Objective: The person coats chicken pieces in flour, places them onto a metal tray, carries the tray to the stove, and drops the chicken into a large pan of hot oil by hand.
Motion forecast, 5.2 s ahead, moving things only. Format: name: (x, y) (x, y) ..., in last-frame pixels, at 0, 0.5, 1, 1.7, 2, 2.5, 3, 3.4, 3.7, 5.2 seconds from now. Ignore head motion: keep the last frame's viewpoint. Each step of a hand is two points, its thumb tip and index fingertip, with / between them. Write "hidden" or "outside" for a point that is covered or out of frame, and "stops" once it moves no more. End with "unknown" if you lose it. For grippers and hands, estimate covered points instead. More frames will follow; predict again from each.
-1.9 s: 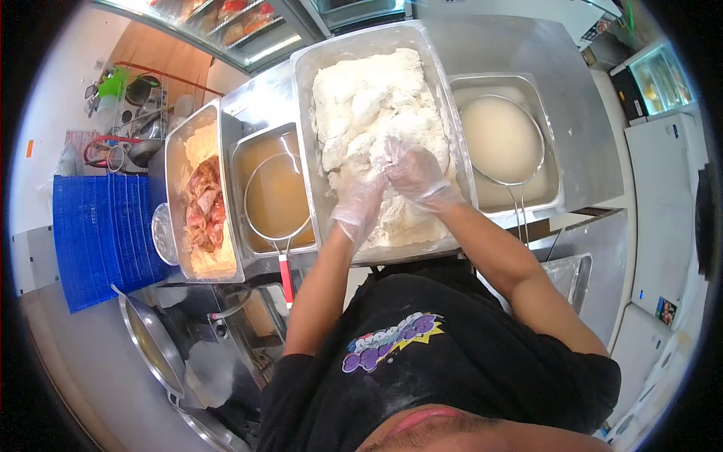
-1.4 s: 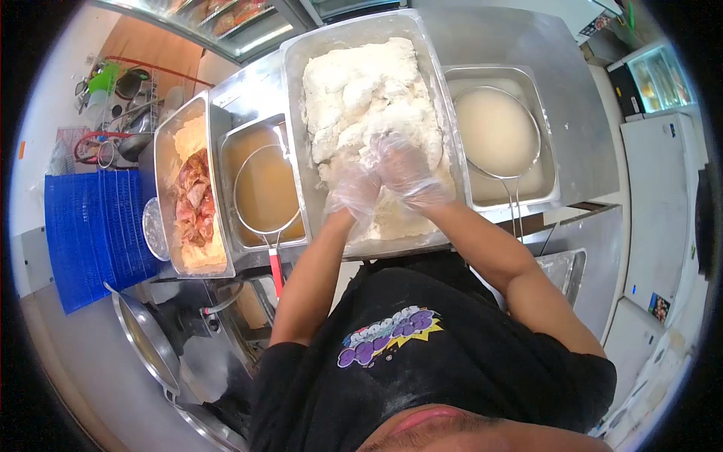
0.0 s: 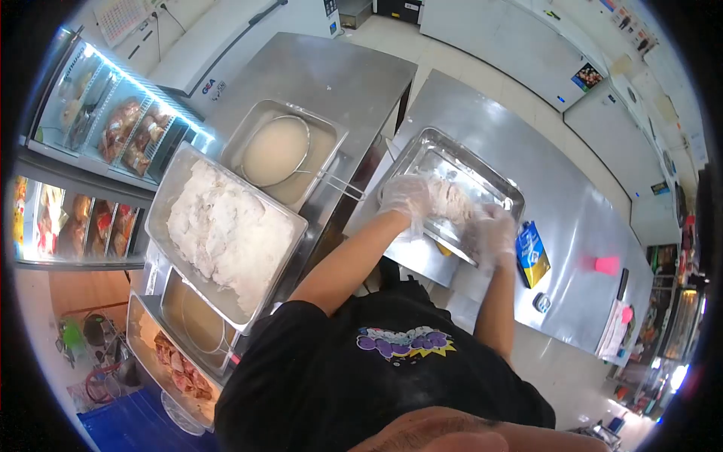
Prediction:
shallow metal tray: (454, 194) (463, 197) (421, 150) (276, 108) (349, 68) (300, 63) (289, 145) (284, 146) (273, 145) (273, 145)
floured chicken piece: (454, 203) (460, 199) (412, 154) (265, 112) (335, 68) (285, 61) (278, 143) (269, 146) (259, 150) (259, 150)
floured chicken piece: hidden hidden hidden hidden hidden hidden hidden hidden (207, 215) (225, 236)
left hand: (422, 193)/(416, 194) (410, 165)/(406, 163) (341, 130)/(331, 121) (241, 246)/(239, 241) (225, 241)/(222, 239) (229, 252)/(223, 250) (221, 242)/(215, 245) (217, 256)/(214, 254) (213, 243)/(213, 242) (226, 250)/(224, 253)
right hand: (485, 212)/(487, 207) (512, 213)/(510, 226) (487, 168)/(487, 163) (316, 107)/(325, 102) (389, 80)/(401, 81) (330, 49)/(341, 49) (318, 147)/(330, 133) (296, 136)/(320, 125) (211, 208)/(210, 199) (233, 230)/(237, 228)

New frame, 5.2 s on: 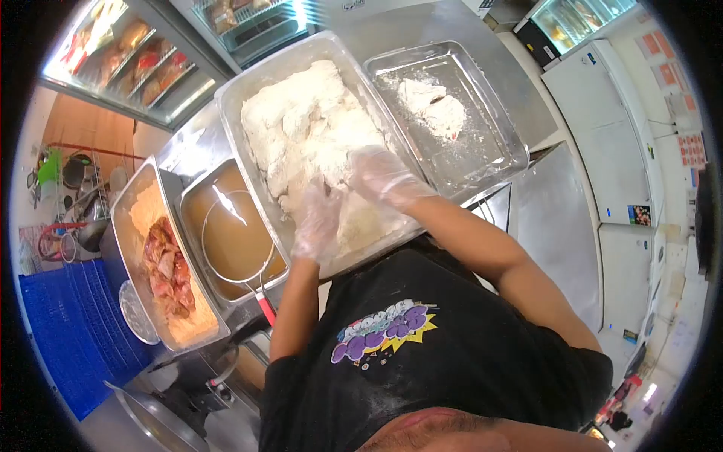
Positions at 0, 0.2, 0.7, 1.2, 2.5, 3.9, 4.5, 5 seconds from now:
floured chicken piece: (342, 172) (355, 165) (450, 144) stops
floured chicken piece: hidden hidden (292, 168) (313, 178) (297, 160) (336, 185) (335, 171) (333, 175)
left hand: (338, 190)/(329, 190) (336, 195)/(318, 194) (310, 184)/(305, 167) (311, 188)/(296, 164) (293, 166)/(287, 167) (333, 197)/(324, 188) (336, 170)/(329, 169) (327, 172)/(322, 171)
right hand: (356, 171)/(357, 170) (377, 164)/(376, 160) (461, 136)/(471, 127) (336, 183)/(327, 162) (347, 143)/(338, 125) (349, 200)/(351, 190) (329, 189)/(332, 181) (339, 201)/(340, 192)

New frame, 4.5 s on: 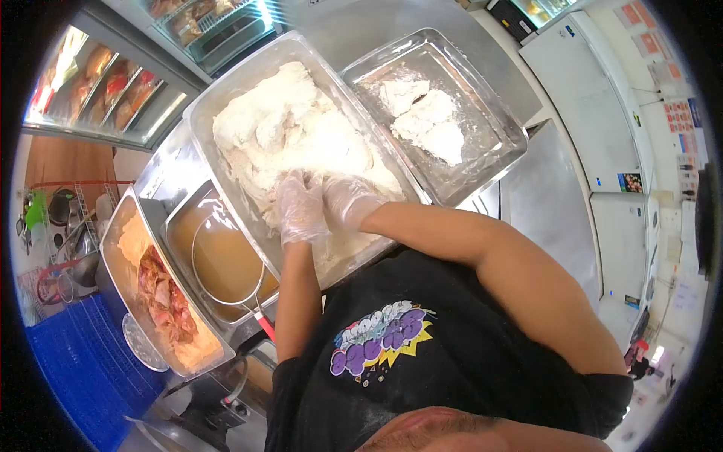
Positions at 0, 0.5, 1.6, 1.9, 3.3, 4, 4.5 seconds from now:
shallow metal tray: (435, 115) (435, 115) (425, 112) (424, 116) (421, 110) stops
floured chicken piece: (316, 181) (316, 184) (324, 194) (325, 191) (319, 184) (315, 178) (324, 176)
left hand: (318, 180)/(311, 179) (308, 183)/(304, 181) (336, 198)/(329, 189) (340, 195)/(329, 190) (324, 193)/(320, 175) (305, 188)/(296, 168) (313, 189)/(297, 171)
right hand: (312, 202)/(315, 192) (325, 212)/(325, 201) (481, 91)/(484, 86) (479, 94)/(479, 93) (343, 190)/(330, 182) (333, 184)/(319, 181) (335, 180)/(328, 176)

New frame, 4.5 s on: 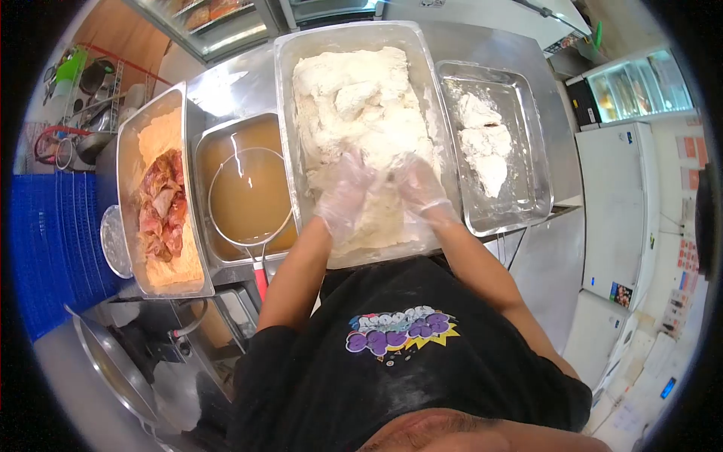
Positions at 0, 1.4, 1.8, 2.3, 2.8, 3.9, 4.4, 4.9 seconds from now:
floured chicken piece: (381, 164) (354, 164) (371, 156) (496, 104) (521, 114) stops
left hand: (376, 171)/(365, 147) (366, 182)/(363, 174) (373, 171)/(370, 163) (330, 189)/(327, 186) (326, 177)/(328, 170) (367, 189)/(360, 182) (350, 184)/(345, 182) (352, 189)/(352, 191)
right hand: (398, 172)/(392, 165) (380, 192)/(382, 189) (386, 181)/(393, 179) (514, 115)/(515, 120) (416, 165)/(414, 157) (386, 179)/(386, 172) (399, 181)/(397, 177) (390, 198)/(389, 193)

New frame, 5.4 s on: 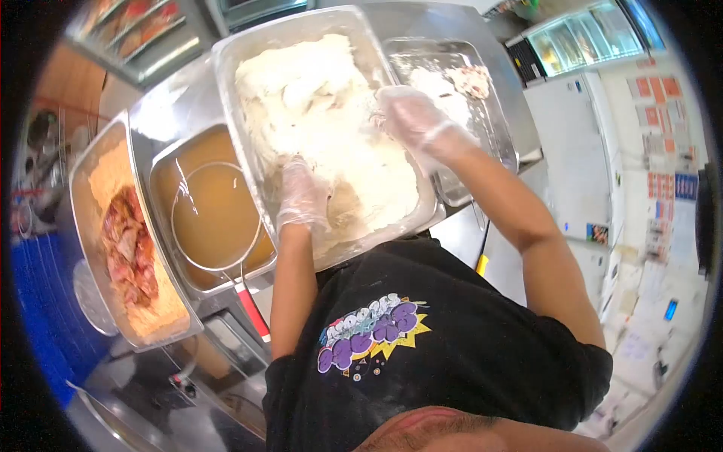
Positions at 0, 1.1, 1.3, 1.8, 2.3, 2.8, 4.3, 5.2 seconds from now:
floured chicken piece: (378, 115) (340, 144) (356, 151) (463, 95) stops
floured chicken piece: hidden hidden hidden hidden hidden (315, 143) (316, 152) (477, 146)
left hand: (330, 169)/(325, 167) (344, 161)/(330, 130) (328, 181)/(322, 156) (284, 137)/(279, 135) (292, 146)/(288, 132) (322, 161)/(311, 129) (334, 159)/(323, 166) (296, 139)/(287, 136)
right hand: (380, 116)/(388, 109) (363, 170)/(355, 156) (375, 158)/(375, 145) (479, 98)/(472, 92) (404, 133)/(396, 124) (336, 156)/(324, 146) (338, 165)/(340, 163) (486, 128)/(488, 119)

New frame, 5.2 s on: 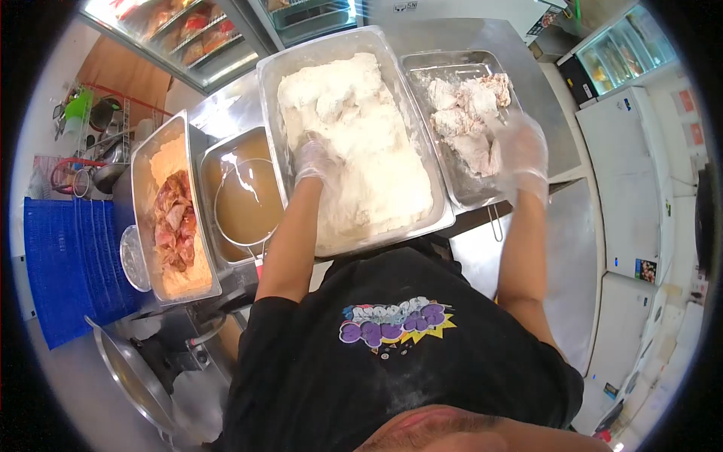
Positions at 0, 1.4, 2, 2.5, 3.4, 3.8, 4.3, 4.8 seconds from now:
floured chicken piece: (316, 141) (345, 155) (343, 150) (338, 152) (363, 123) (423, 141) (491, 168) (491, 168)
left hand: (326, 144)/(320, 141) (347, 161)/(347, 142) (348, 162)/(347, 141) (345, 165)/(349, 149) (336, 158)/(330, 147) (338, 111)/(331, 102) (342, 135)/(338, 116) (326, 158)/(321, 134)
right hand: (492, 131)/(497, 122) (355, 165)/(353, 162) (364, 161)/(359, 157) (365, 161)/(360, 162) (382, 132)/(387, 127) (433, 133)/(432, 127) (449, 117)/(456, 83) (394, 157)/(392, 151)

